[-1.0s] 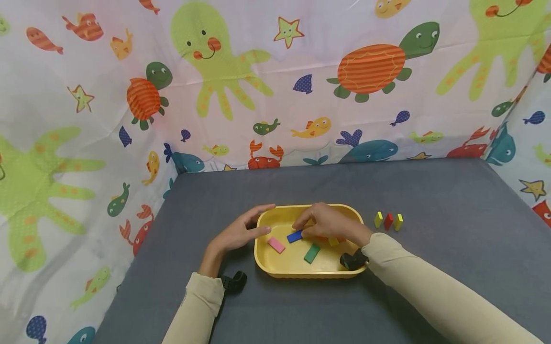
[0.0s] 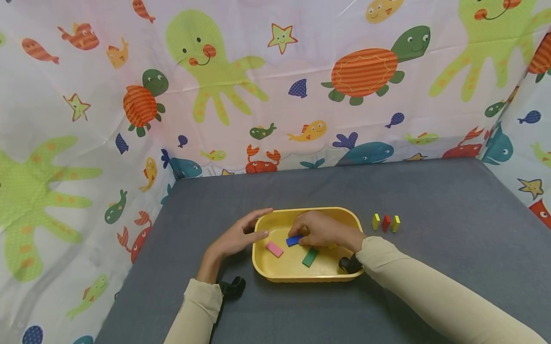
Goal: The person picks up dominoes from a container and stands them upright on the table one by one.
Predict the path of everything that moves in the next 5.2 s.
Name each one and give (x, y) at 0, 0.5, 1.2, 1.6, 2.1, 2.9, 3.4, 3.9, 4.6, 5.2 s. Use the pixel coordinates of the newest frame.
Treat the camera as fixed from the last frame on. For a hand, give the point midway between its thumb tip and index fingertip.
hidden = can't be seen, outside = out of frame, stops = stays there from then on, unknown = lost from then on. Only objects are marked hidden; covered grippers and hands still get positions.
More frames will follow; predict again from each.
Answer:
blue domino: (294, 241) (297, 241) (308, 227) (334, 217) (382, 208) (409, 218) (407, 223) stops
right hand: (295, 240) (296, 243) (308, 231) (334, 221) (380, 210) (407, 220) (405, 224) (405, 224) (406, 221) (396, 200)

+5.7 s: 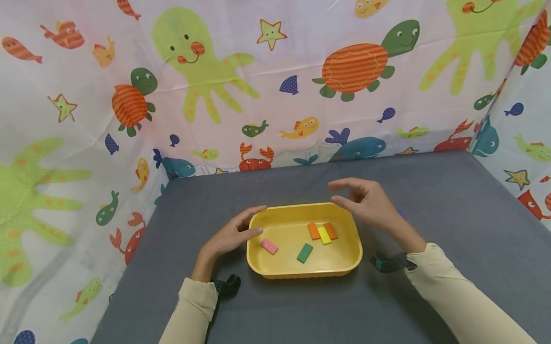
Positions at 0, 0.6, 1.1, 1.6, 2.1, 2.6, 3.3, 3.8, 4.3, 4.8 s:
pink domino: (269, 246) (269, 246) (269, 246) (268, 247) (269, 246) (274, 240) (291, 235) stops
right hand: (333, 194) (284, 222) (272, 239) (272, 247) (279, 243) (278, 247) (302, 236) (294, 231) (290, 233) (288, 237)

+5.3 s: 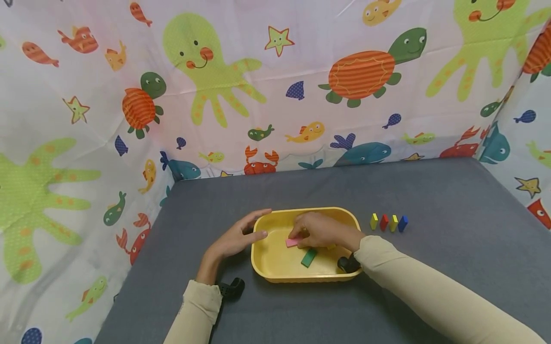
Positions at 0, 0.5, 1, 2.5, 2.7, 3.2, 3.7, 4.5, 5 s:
pink domino: (293, 242) (297, 234) (359, 197) (416, 223) stops
green domino: (308, 257) (308, 257) (308, 257) (308, 257) (308, 257) (308, 257) (308, 257) (294, 251) (288, 245)
right hand: (294, 243) (299, 235) (359, 201) (414, 227) (413, 226) (409, 204) (329, 220) (298, 249) (290, 238)

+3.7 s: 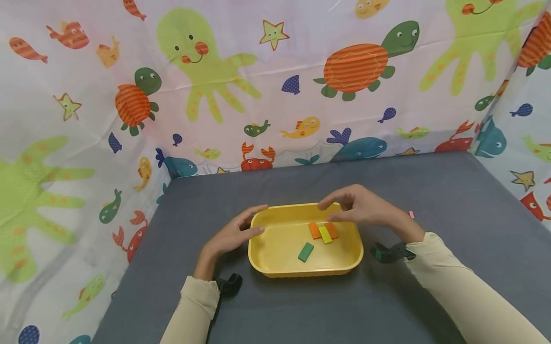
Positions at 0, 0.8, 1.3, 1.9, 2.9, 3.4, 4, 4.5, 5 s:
green domino: (306, 251) (290, 246) (284, 241) (285, 241) (284, 243) (285, 242) (294, 239) (314, 220) (391, 201)
right hand: (325, 215) (295, 245) (287, 234) (287, 234) (285, 240) (288, 242) (297, 240) (319, 223) (390, 203)

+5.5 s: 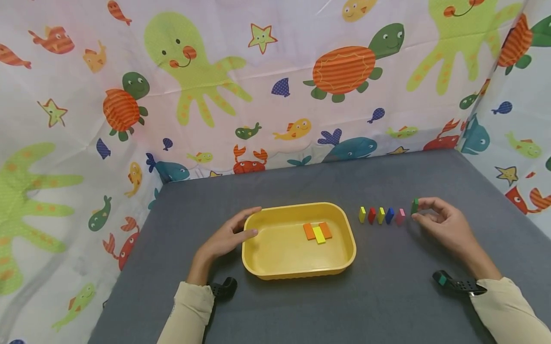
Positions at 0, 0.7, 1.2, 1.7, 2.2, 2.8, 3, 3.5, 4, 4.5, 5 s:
green domino: (415, 207) (410, 216) stops
orange domino: (309, 231) (309, 231) (309, 231) (309, 231) (309, 231) (309, 231) (309, 231) (295, 234) (289, 236) stops
yellow domino: (319, 234) (319, 234) (319, 234) (319, 234) (319, 234) (319, 234) (319, 234) (306, 237) (301, 240) (300, 243) (302, 245)
orange domino: (325, 230) (325, 230) (325, 230) (325, 230) (325, 230) (325, 230) (322, 232) (314, 235) (306, 234) (296, 234) (301, 236)
right hand: (413, 211) (408, 219) (409, 219) (413, 213) (355, 197) (313, 224) (315, 227) (307, 229) (305, 229) (294, 233) (293, 234)

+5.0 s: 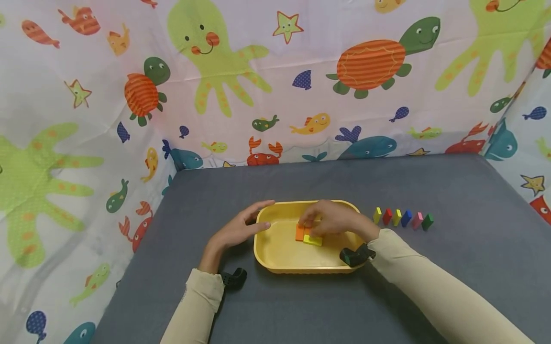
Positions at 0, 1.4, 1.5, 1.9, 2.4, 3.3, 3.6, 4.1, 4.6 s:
orange domino: (300, 233) (293, 235) (293, 235) (296, 236) (317, 216) (424, 202) (450, 212) (441, 222) (441, 221)
right hand: (307, 230) (294, 237) (294, 237) (297, 236) (318, 218) (421, 206) (446, 215) (439, 222) (442, 216)

